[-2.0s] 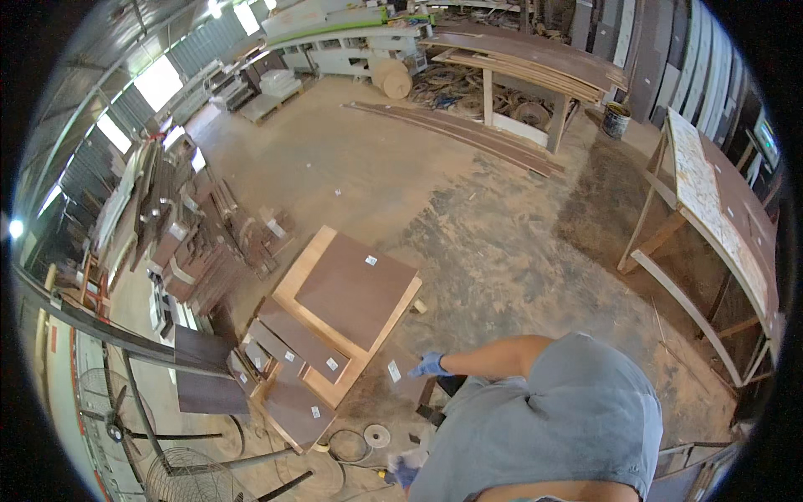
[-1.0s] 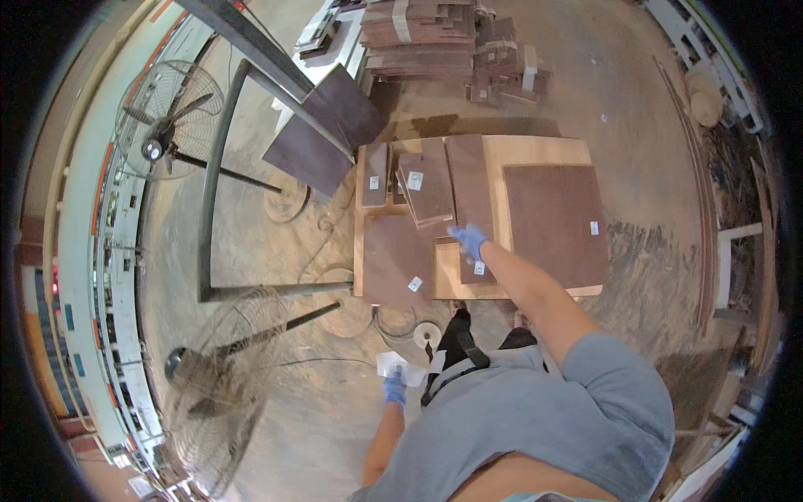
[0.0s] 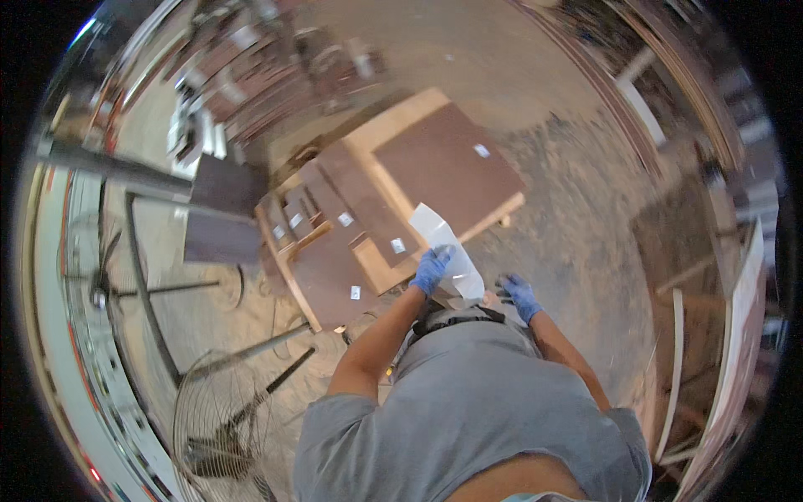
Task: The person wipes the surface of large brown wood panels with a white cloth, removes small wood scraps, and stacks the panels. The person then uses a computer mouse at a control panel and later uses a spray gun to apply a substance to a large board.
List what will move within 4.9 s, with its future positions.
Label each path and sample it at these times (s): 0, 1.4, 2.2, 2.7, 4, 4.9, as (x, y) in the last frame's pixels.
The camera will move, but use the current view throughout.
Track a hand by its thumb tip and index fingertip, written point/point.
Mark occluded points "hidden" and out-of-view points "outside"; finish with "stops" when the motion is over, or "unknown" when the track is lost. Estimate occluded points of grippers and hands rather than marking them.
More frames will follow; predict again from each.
white cloth-like strip: (448, 252) (621, 338) (684, 377) (683, 419) (689, 444) (694, 446)
left hand: (448, 249)/(450, 248) (616, 325)/(617, 329) (684, 367)/(682, 379) (693, 403)/(688, 409) (713, 413)/(711, 411) (706, 430)/(710, 426)
right hand: (501, 278)/(499, 277) (630, 336)/(631, 336) (691, 376)/(689, 378) (688, 416)/(683, 416) (691, 446)/(689, 444) (697, 446)/(695, 446)

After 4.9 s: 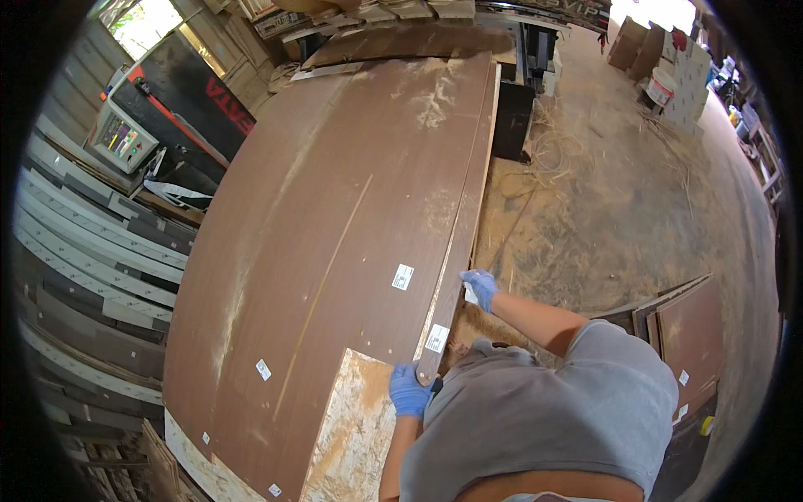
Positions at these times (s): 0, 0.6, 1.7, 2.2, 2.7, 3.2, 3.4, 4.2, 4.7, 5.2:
white cloth-like strip: (470, 294) (475, 297) outside outside outside outside outside (408, 434) (415, 352) (382, 475)
long narrow brown wood strip: (473, 207) (439, 233) outside hidden outside outside outside hidden hidden hidden
medium-width long brown panel: (429, 195) (429, 195) (429, 195) (429, 195) (429, 195) (429, 195) (429, 195) (429, 195) (419, 219) (386, 375)
left hand: (438, 377)/(418, 363) (401, 459)/(398, 455) outside outside outside outside outside outside outside outside
right hand: (461, 271)/(464, 273) (457, 276)/(460, 273) outside outside outside outside outside (404, 426)/(405, 409) (411, 337)/(413, 327) (369, 469)/(369, 462)

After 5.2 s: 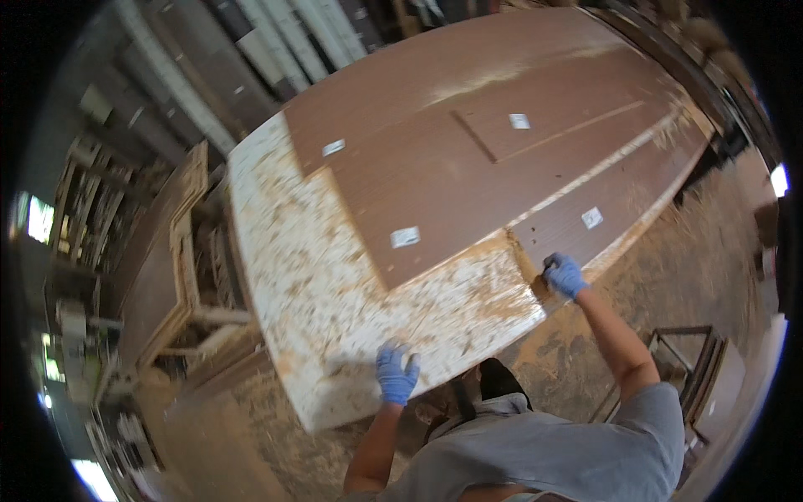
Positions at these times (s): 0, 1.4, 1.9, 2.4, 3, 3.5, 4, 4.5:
white cloth-like strip: (547, 289) hidden hidden hidden (206, 246) (209, 236) (192, 253) (200, 259)
medium-width long brown panel: (615, 197) (251, 406) (208, 396) (185, 324) (163, 299) (152, 284) (149, 273) (158, 261)
left hand: (413, 358)/(406, 350) (227, 425)/(235, 412) (210, 409)/(216, 400) (184, 337)/(189, 332) (168, 302)/(162, 303) (156, 284)/(151, 289) (153, 281)/(148, 286) (156, 279)/(150, 279)
right hand: (544, 272)/(544, 267) (311, 362)/(326, 342) (271, 369)/(290, 355) (247, 276)/(264, 265) (195, 252)/(203, 247) (201, 228)/(204, 220) (185, 249)/(188, 237) (195, 247)/(200, 241)

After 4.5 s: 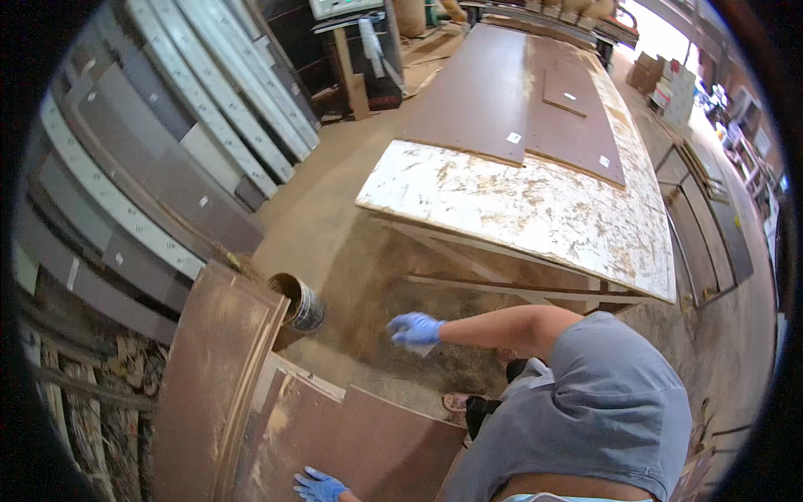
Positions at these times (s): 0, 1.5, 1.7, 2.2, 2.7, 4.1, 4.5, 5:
white cloth-like strip: (420, 346) (513, 192) (517, 193) (347, 195) (273, 259) hidden hidden hidden
large wide brown panel: (479, 88) (468, 105) (476, 101) (456, 101) (456, 101) (456, 95) (433, 98) (367, 155)
left hand: (314, 468)/(300, 477) (351, 289)/(339, 291) (310, 276)/(301, 278) (347, 195)/(350, 194) (276, 255)/(270, 257) (406, 130)/(411, 143) (377, 145)/(383, 160) (377, 121)/(379, 134)
right hand: (395, 339)/(389, 329) (517, 172)/(521, 172) (522, 173)/(526, 175) (440, 163)/(442, 164) (317, 206)/(321, 209) (364, 164)/(371, 175) (377, 159)/(380, 167) (292, 233)/(294, 238)

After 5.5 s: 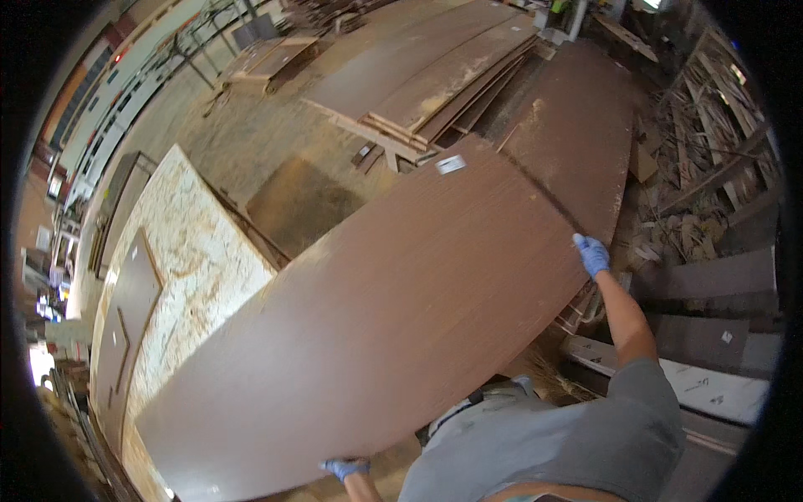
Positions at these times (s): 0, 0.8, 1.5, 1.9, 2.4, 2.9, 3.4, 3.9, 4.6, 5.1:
large wide brown panel: (383, 326) (420, 289) (518, 219) (549, 189) (554, 189) (549, 174) (527, 198) (527, 198) hidden hidden
left hand: (320, 452)/(335, 434) (299, 432)/(307, 416) (459, 350)/(460, 346) (546, 253)/(542, 247) (448, 383)/(425, 397) (483, 325)/(455, 326) (461, 373)/(441, 377) outside outside outside
right hand: (572, 238)/(577, 243) (514, 329)/(494, 331) (599, 212)/(597, 219) (590, 241)/(596, 235) (568, 279)/(577, 259) (581, 241)/(587, 225) (516, 317)/(509, 302) (400, 432)/(393, 422) (266, 470)/(263, 464) outside

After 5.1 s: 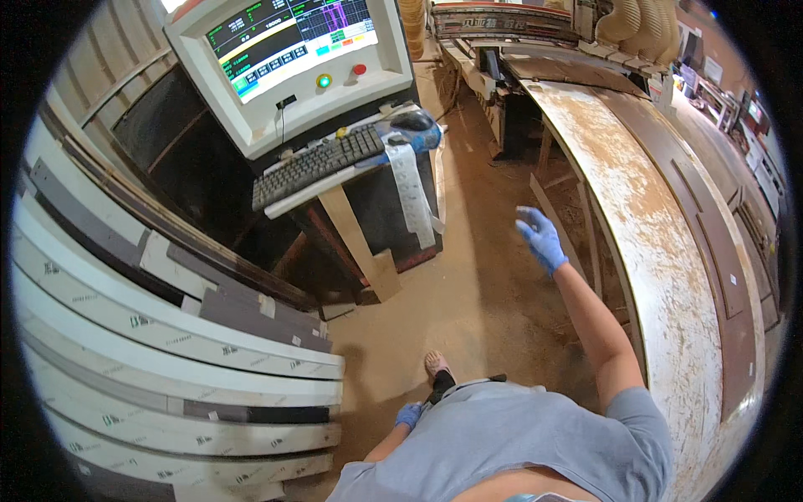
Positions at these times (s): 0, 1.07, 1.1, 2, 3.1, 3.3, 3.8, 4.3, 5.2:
left hand: (420, 402)/(419, 405) (386, 359)/(388, 365) (386, 358)/(388, 363) (385, 362)/(388, 368) (383, 354)/(385, 361) (383, 355)/(386, 360) (384, 354)/(388, 360) (381, 355)/(387, 362) (393, 362)/(392, 370)
right hand: (517, 226)/(518, 213) (422, 134)/(416, 121) (422, 134)/(416, 121) (422, 133)/(417, 122) (422, 134)/(417, 121) (422, 133)/(418, 120) stops

